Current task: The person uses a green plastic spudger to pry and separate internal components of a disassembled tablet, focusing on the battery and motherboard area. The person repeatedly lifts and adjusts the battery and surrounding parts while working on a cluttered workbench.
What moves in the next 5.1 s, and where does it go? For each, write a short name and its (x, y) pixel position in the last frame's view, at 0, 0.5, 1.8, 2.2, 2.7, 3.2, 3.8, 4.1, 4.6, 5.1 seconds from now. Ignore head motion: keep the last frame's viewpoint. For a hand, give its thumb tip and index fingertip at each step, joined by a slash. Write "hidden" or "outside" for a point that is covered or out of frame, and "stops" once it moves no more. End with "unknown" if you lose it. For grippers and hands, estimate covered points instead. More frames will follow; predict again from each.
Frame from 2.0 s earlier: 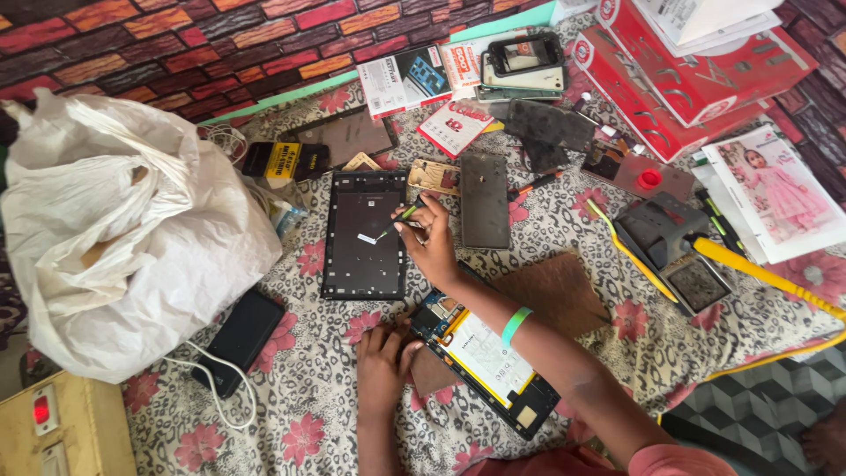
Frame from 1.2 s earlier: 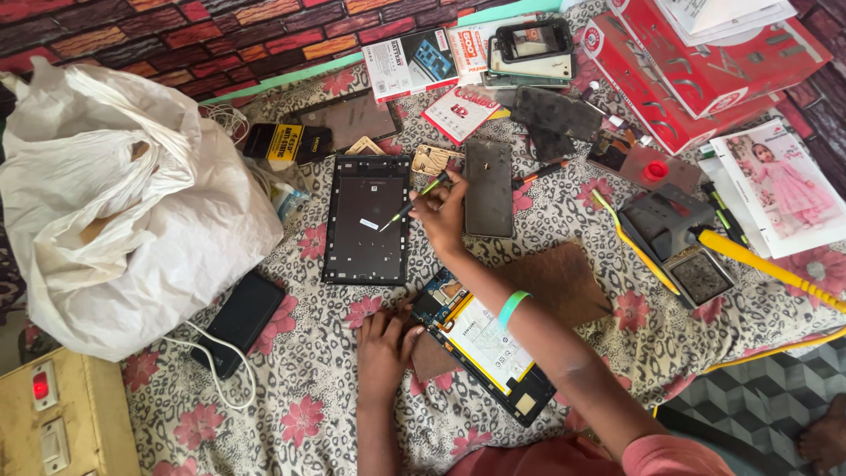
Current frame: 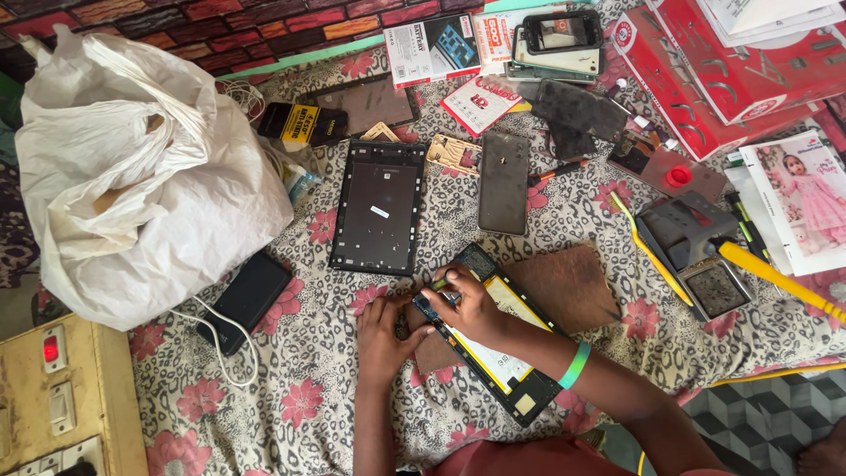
green and black precision screwdriver: (438, 286) (441, 277) (407, 290) (412, 276) (417, 274) (415, 277) (419, 278) (420, 275) (424, 281) (427, 281)
left hand: (434, 330)/(405, 298) (431, 327)/(408, 298) (415, 301)/(404, 286) (412, 297)/(411, 285) (416, 296)/(413, 284) (415, 298)/(413, 286) (411, 297)/(415, 285) (409, 304)/(414, 291) stops
right hand: (429, 294)/(451, 275) (432, 289)/(446, 265) (414, 302)/(404, 287) (407, 289)/(415, 264) (408, 290)/(413, 260) (412, 294)/(413, 264) (418, 289)/(419, 263) (419, 293)/(420, 260) (424, 293)/(435, 271) (425, 288)/(432, 270)

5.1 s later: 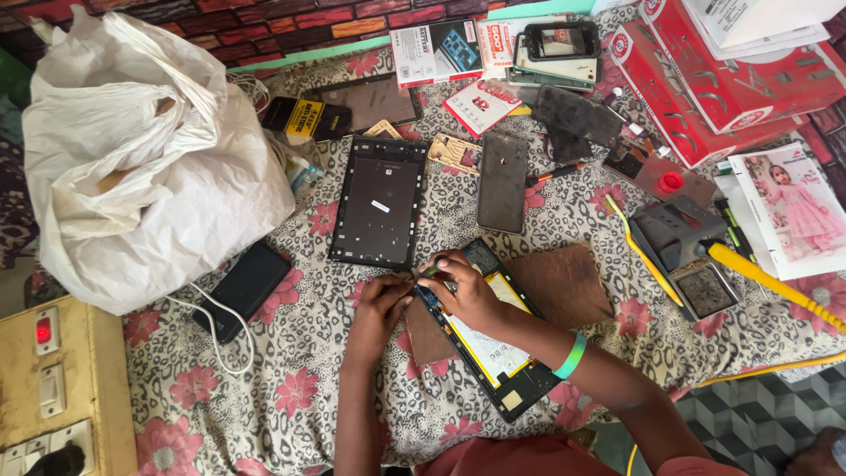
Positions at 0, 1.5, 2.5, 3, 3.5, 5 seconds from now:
right hand: (425, 281)/(433, 263) (434, 273)/(454, 254) (426, 279)/(438, 265) (421, 278)/(426, 255) (412, 284)/(416, 265) (419, 275)/(421, 245)

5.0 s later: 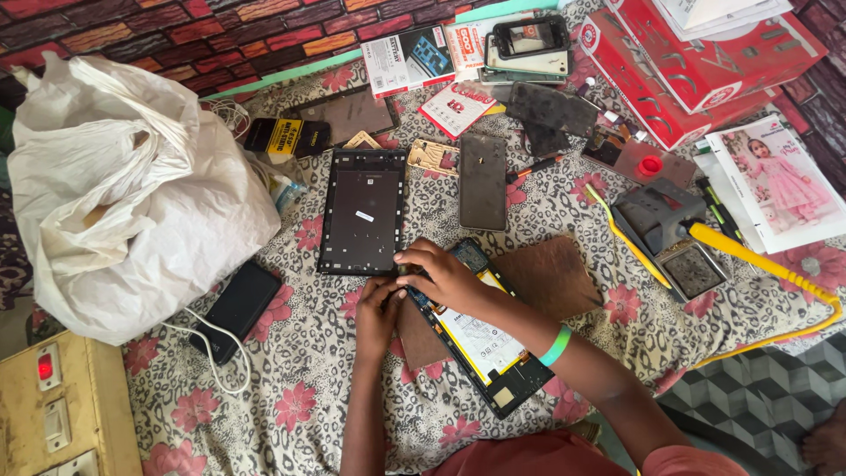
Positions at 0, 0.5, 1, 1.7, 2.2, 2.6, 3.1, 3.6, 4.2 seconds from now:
left hand: (404, 294)/(402, 283) (397, 294)/(397, 283) (374, 285)/(375, 278) (394, 293)/(395, 281) (399, 292)/(397, 283) (404, 294)/(401, 281) (404, 293)/(401, 279) (401, 293)/(393, 272) (401, 291)/(398, 279)
right hand: (402, 284)/(399, 254) (400, 284)/(398, 255) (409, 284)/(408, 252) (399, 286)/(399, 259) (398, 282)/(397, 254) (397, 285)/(397, 254) (401, 292)/(394, 275) (399, 284)/(393, 258) (397, 279)/(387, 249)

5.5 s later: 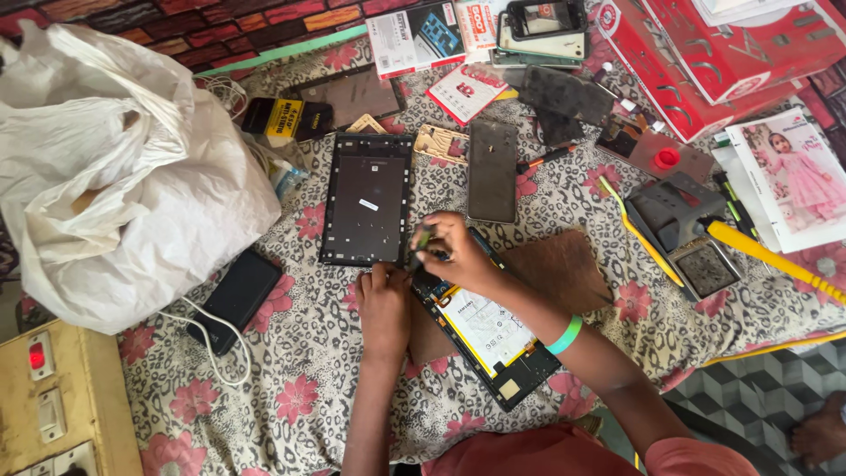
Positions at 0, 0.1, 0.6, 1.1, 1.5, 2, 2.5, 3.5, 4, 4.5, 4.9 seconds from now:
green and black precision screwdriver: (420, 247) (441, 227) (538, 222) (514, 263) (508, 269) (508, 268) (548, 253) (509, 241) (478, 242) (481, 240) (460, 238)
left hand: (404, 281)/(403, 275) (400, 283)/(403, 275) (403, 284)/(400, 274) (398, 281)/(396, 274) (418, 281)/(397, 261) (388, 253)/(371, 254) (351, 232)/(345, 237) (393, 250)/(382, 234) (451, 284)/(423, 255) (450, 284)/(421, 255) (426, 306)/(406, 258)
right hand: (423, 256)/(430, 218) (440, 234)/(461, 192) (530, 230)/(581, 197) (503, 277)/(541, 247) (497, 283)/(530, 253) (497, 280)/(534, 250) (544, 256)/(594, 235) (502, 247)/(540, 227) (473, 251)/(494, 234) (473, 246)/(496, 228) (446, 247)/(456, 224)

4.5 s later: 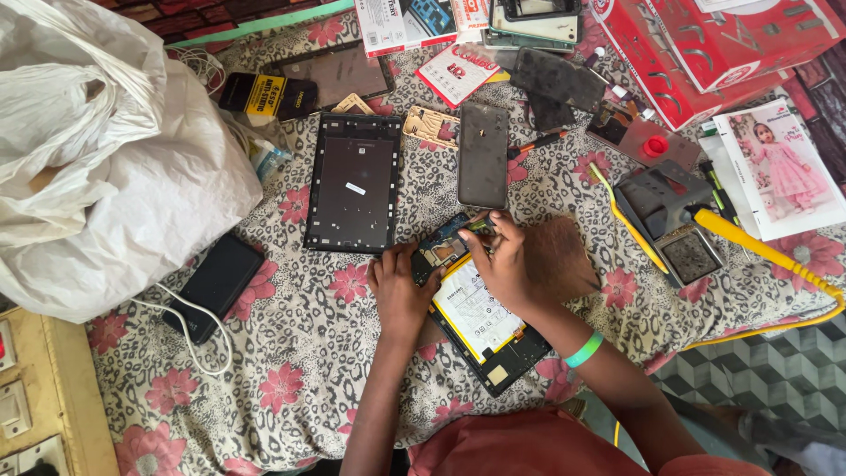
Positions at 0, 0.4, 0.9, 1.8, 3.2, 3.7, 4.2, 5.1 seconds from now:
green and black precision screwdriver: (475, 229) (454, 226) (449, 222) (443, 218) (441, 224) (449, 217) (441, 234) (450, 218)
left hand: (441, 273)/(411, 243) (416, 295)/(397, 245) (414, 298)/(398, 255) (416, 300)/(399, 257) (435, 247)/(433, 238) stops
right hand: (466, 235)/(492, 217) (439, 235)/(452, 212) (445, 233)/(451, 203) (441, 231)/(442, 200) (440, 228)/(443, 198) (445, 224)/(458, 193) (445, 240)/(445, 209) (444, 231)/(460, 195)

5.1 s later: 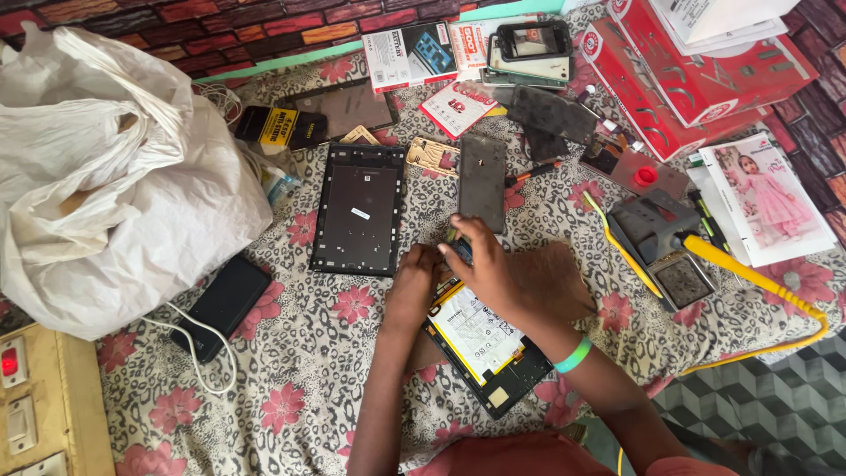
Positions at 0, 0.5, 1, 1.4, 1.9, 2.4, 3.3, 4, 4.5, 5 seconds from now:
right hand: (445, 253)/(460, 217) (453, 264)/(440, 228) (436, 250)/(443, 221) (440, 256)/(444, 227) (446, 259)/(451, 231) (446, 264)/(462, 227) (436, 258)/(451, 229) (445, 256)/(453, 228) (436, 262)/(449, 225) (432, 256)/(444, 219)

